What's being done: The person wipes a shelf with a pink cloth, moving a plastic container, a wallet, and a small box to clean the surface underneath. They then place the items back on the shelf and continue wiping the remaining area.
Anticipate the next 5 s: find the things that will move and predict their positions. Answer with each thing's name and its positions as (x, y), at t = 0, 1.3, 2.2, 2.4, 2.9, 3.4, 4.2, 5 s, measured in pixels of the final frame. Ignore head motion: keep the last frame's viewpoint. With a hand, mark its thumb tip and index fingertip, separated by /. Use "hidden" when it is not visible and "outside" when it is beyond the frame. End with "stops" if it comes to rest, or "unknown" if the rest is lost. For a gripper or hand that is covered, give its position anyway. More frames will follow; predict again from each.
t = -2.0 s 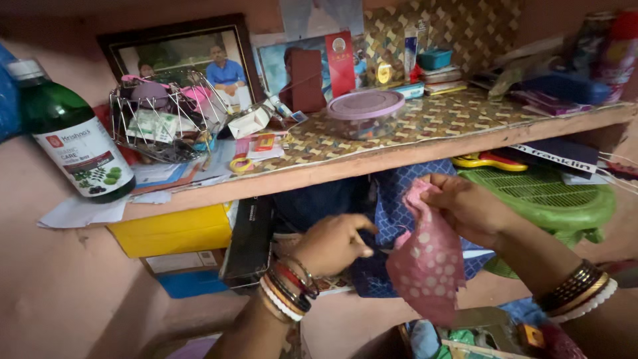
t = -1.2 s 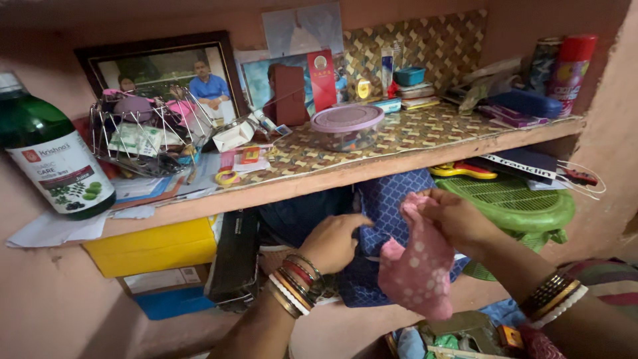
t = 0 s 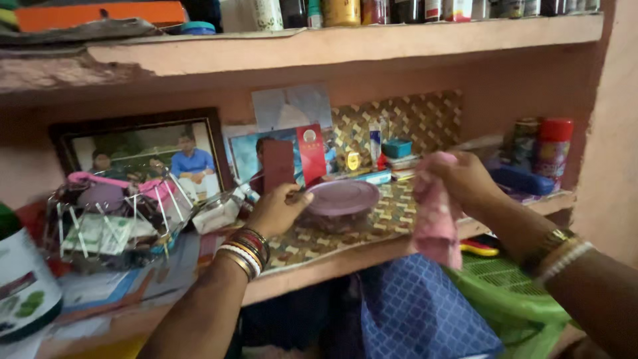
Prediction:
pink dotted cloth: (435, 211) (393, 213) (391, 219) (414, 216) (388, 208) (432, 254) (411, 262) (450, 253)
round plastic container with lilac lid: (341, 205) (344, 213) (345, 213) (352, 213) (354, 207) (355, 225) (355, 223) (401, 211)
left hand: (310, 197)/(296, 191) (331, 211)/(325, 193) (334, 214)/(335, 202) (335, 213)/(331, 194) (348, 213)/(339, 191) (380, 207)/(387, 201) (382, 201)/(385, 194) (409, 226)/(405, 191)
right hand: (429, 166)/(424, 170) (363, 199)/(347, 199) (361, 205)/(348, 207) (383, 195)/(370, 196) (387, 223)/(373, 205) (423, 208)/(425, 206) (391, 203)/(395, 212) (445, 195)/(445, 200)

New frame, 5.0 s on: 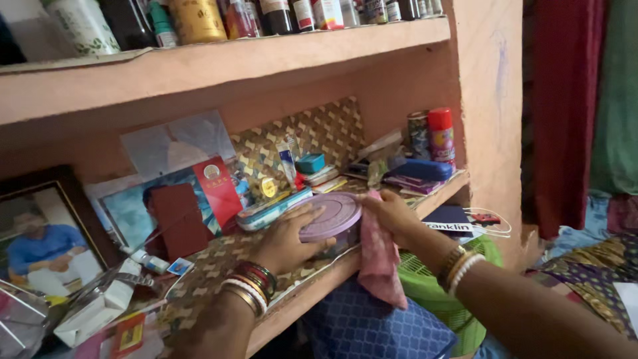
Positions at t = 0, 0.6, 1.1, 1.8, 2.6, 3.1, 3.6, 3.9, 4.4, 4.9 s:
pink dotted cloth: (379, 254) (324, 202) (345, 226) (314, 246) (318, 226) (377, 202) (366, 224) (363, 221) (366, 232) (364, 230)
round plastic container with lilac lid: (324, 223) (307, 196) (306, 197) (294, 185) (297, 186) (309, 199) stops
left hand: (334, 243)/(322, 205) (295, 205)/(297, 201) (273, 192)/(283, 198) (272, 190)/(281, 198) (264, 183)/(276, 198) (276, 189)/(290, 190) (276, 190)/(292, 194) (276, 191)/(291, 193) (278, 191)/(294, 195) (283, 193)/(295, 199)
right hand: (361, 198)/(362, 202) (309, 226)/(294, 212) (331, 194)/(325, 197) (329, 188)/(315, 195) (303, 234)/(297, 220) (376, 166)/(372, 156) (347, 171)/(345, 179) (347, 178)/(347, 158) (329, 176)/(338, 172) (331, 164)/(335, 162)

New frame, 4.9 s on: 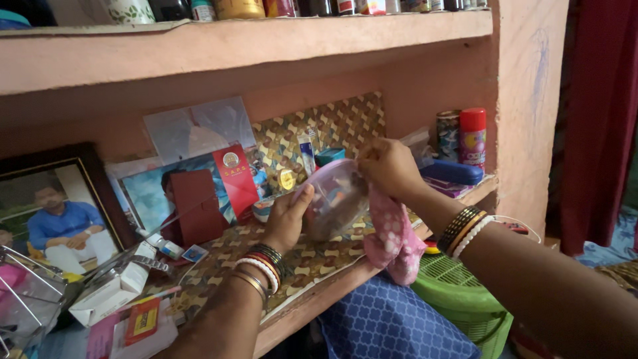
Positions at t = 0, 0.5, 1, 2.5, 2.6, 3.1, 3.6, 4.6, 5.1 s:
pink dotted cloth: (392, 234) (394, 239) (391, 238) (372, 244) (362, 247) (349, 271) (419, 160) (325, 184) (324, 209)
round plastic container with lilac lid: (335, 199) (334, 199) (337, 199) (325, 183) (322, 180) (316, 185) (336, 212) (338, 221) (341, 222)
left hand: (307, 189)/(318, 196) (313, 189)/(318, 208) (313, 190)/(321, 196) (283, 182)/(301, 189) (277, 178)/(294, 184) (303, 189)/(300, 185) (317, 201)/(317, 203) (324, 222)/(309, 197) (325, 222)/(317, 206)
right hand: (361, 162)/(364, 160) (354, 163)/(360, 159) (367, 171)/(366, 170) (376, 166)/(354, 176) (369, 177)/(349, 189) (334, 209)/(321, 224) (415, 119)/(411, 109) (330, 198)/(329, 169) (330, 213)/(317, 200)

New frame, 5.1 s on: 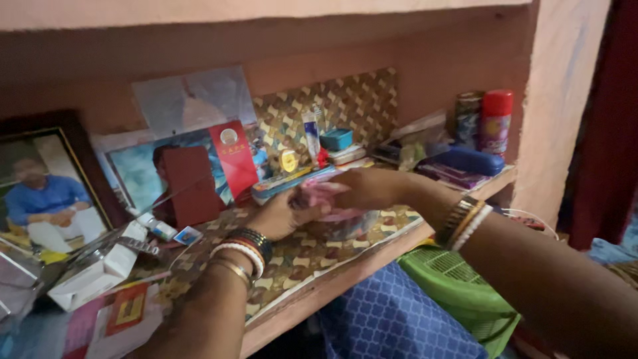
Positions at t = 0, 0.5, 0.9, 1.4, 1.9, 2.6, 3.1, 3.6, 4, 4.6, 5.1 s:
pink dotted cloth: (327, 196) (309, 189) (345, 195) (390, 211) (359, 195) (603, 232) outside (433, 186) (359, 205) (362, 198) (367, 199)
round plastic container with lilac lid: (344, 211) (339, 214) (331, 204) (337, 200) (307, 196) (326, 200) (364, 189) (307, 199) stops
crumpled clear plastic bag: (419, 139) (419, 139) (419, 139) (419, 139) (419, 139) (419, 139) (419, 139) (419, 139) (419, 139) (414, 149) (415, 152)
left hand: (328, 211)/(318, 193) (328, 212)/(317, 185) (327, 212)/(327, 191) (322, 199)/(311, 188) (326, 213)/(304, 181) (336, 209)/(324, 205) (399, 197)/(388, 175) (374, 186)/(367, 156) (355, 182)/(356, 146) (359, 182)/(353, 182) (360, 185)/(349, 182)
right hand: (334, 202)/(319, 187) (312, 192)/(311, 185) (349, 198)/(331, 185) (381, 204)/(383, 175) (353, 200)/(353, 178) (605, 228)/(602, 197) outside/(618, 212) (427, 192)/(424, 164) (363, 184)/(353, 161) (412, 138)/(416, 118) (422, 128)/(426, 117)

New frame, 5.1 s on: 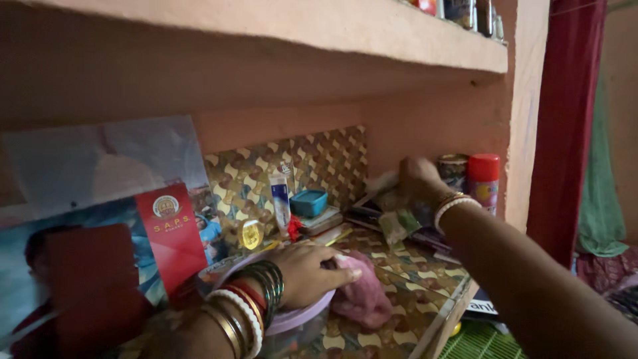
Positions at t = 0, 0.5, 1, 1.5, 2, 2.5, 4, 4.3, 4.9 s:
crumpled clear plastic bag: (394, 211) (393, 212) (395, 207) (426, 168) outside outside outside outside hidden
left hand: (354, 274)/(334, 264) (351, 271)/(338, 265) (356, 272)/(340, 265) (355, 273)/(335, 238) outside/(604, 233) outside outside outside (567, 345)/(531, 257)
right hand: (400, 185)/(402, 173) (412, 209)/(401, 193) (407, 229)/(390, 200) (432, 200)/(417, 158) outside outside outside outside outside

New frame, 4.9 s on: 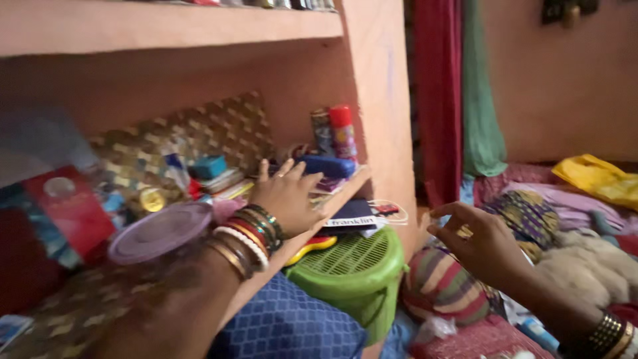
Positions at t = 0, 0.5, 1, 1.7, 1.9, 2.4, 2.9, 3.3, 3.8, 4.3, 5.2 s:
blue spectacle case: (326, 167) (326, 167) (326, 167) (326, 167) (326, 167) (326, 167) (326, 167) (326, 167) (315, 166) (244, 192) (248, 205)
crumpled brown cloth bundle: hidden (291, 159) (291, 159) (282, 155) (283, 155) (265, 143) (264, 151) stops
left hand: (328, 215)/(318, 173) (229, 243)/(215, 192) (222, 238)/(209, 197) (223, 232)/(208, 198) (225, 231)/(210, 197) (227, 233)/(211, 198) (227, 232)/(210, 198) (225, 231)/(208, 198) (225, 233)/(210, 199) (225, 233)/(211, 198) (225, 231)/(210, 194)
right hand: (432, 229)/(437, 215) (362, 207)/(369, 205) (305, 164)/(305, 151) (290, 161)/(293, 144) (296, 161)/(298, 152) (272, 151)/(277, 148) (279, 164)/(271, 147) (309, 152)/(303, 140) (329, 177)/(333, 153) (262, 205)/(273, 182) (315, 185)/(332, 170)

